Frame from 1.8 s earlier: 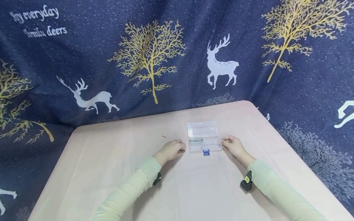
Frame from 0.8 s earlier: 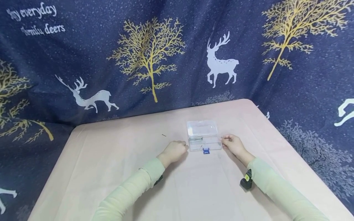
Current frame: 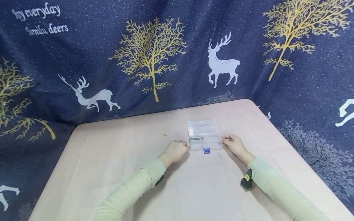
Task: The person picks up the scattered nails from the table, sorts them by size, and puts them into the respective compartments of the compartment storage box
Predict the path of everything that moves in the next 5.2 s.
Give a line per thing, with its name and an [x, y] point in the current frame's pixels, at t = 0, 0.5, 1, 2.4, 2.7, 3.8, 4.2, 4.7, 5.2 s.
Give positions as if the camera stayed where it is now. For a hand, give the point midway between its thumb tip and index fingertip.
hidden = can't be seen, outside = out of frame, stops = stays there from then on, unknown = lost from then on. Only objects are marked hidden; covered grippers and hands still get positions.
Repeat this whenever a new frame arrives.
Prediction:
long metal nail: hidden hidden [182, 144] [186, 142] [190, 141] [197, 143] [198, 145] [196, 147] [196, 147]
left hand: [187, 151] [185, 150] [181, 145] [181, 138] [184, 139] [193, 141] [194, 141] [193, 138] [183, 132]

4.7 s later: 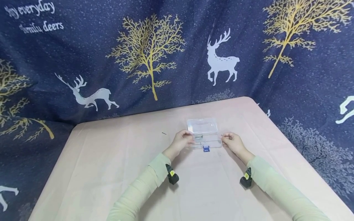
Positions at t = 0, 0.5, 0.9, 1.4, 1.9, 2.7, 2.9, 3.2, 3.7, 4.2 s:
left hand: [192, 137] [182, 131] [172, 130] [167, 133] [166, 133] [165, 134] [164, 134] stops

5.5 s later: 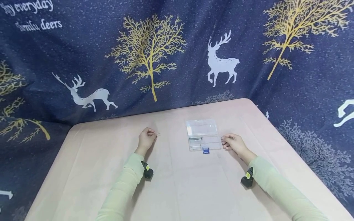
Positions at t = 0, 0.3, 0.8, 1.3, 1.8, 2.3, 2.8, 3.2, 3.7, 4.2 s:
short metal nail: [158, 134] [157, 135] [159, 137] [163, 138] [167, 137] [173, 136] [180, 134] [186, 135] [191, 139] [194, 141]
left hand: [154, 134] [153, 135] [156, 137] [160, 138] [165, 138] [170, 137] [176, 134] [183, 136] [189, 139] [192, 139]

